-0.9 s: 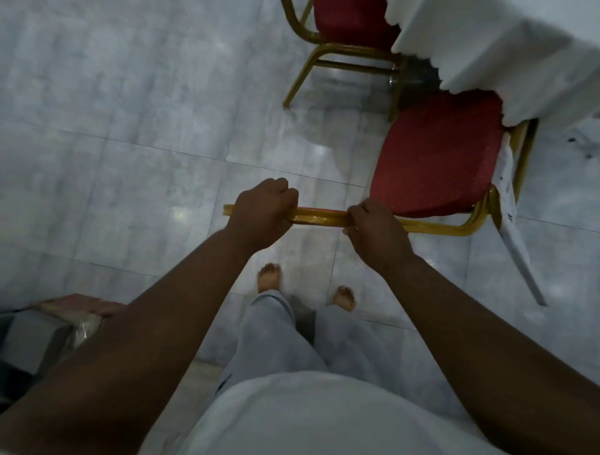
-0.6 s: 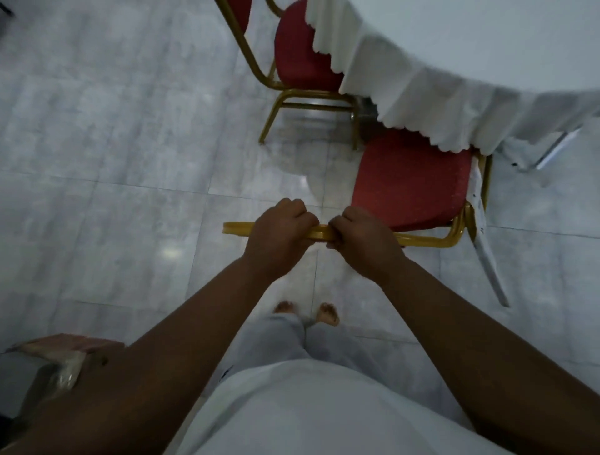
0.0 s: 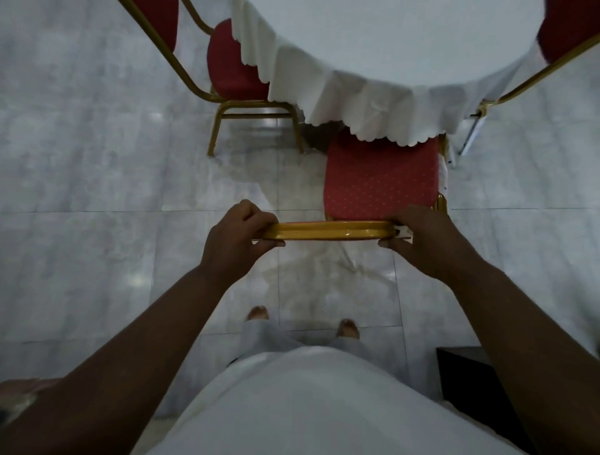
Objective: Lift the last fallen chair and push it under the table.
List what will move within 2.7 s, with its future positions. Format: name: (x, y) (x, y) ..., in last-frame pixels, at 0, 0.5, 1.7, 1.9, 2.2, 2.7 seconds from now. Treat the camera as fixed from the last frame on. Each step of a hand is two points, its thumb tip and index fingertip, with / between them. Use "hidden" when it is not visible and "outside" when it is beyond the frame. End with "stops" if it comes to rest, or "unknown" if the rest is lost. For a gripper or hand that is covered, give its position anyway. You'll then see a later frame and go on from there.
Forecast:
red padded chair with gold frame: (370, 202) (489, 219) (488, 211) (482, 208) (485, 207) (491, 195)
left hand: (282, 245)/(274, 225) (379, 259)/(378, 236) (463, 252)/(466, 233) (458, 245)/(460, 225) (467, 259)/(468, 224) (476, 265)/(450, 200)
right hand: (381, 247)/(382, 223) (526, 267)/(523, 247) (573, 249)/(584, 239) (560, 248)/(570, 237) (553, 256)/(569, 226) (536, 254)/(575, 201)

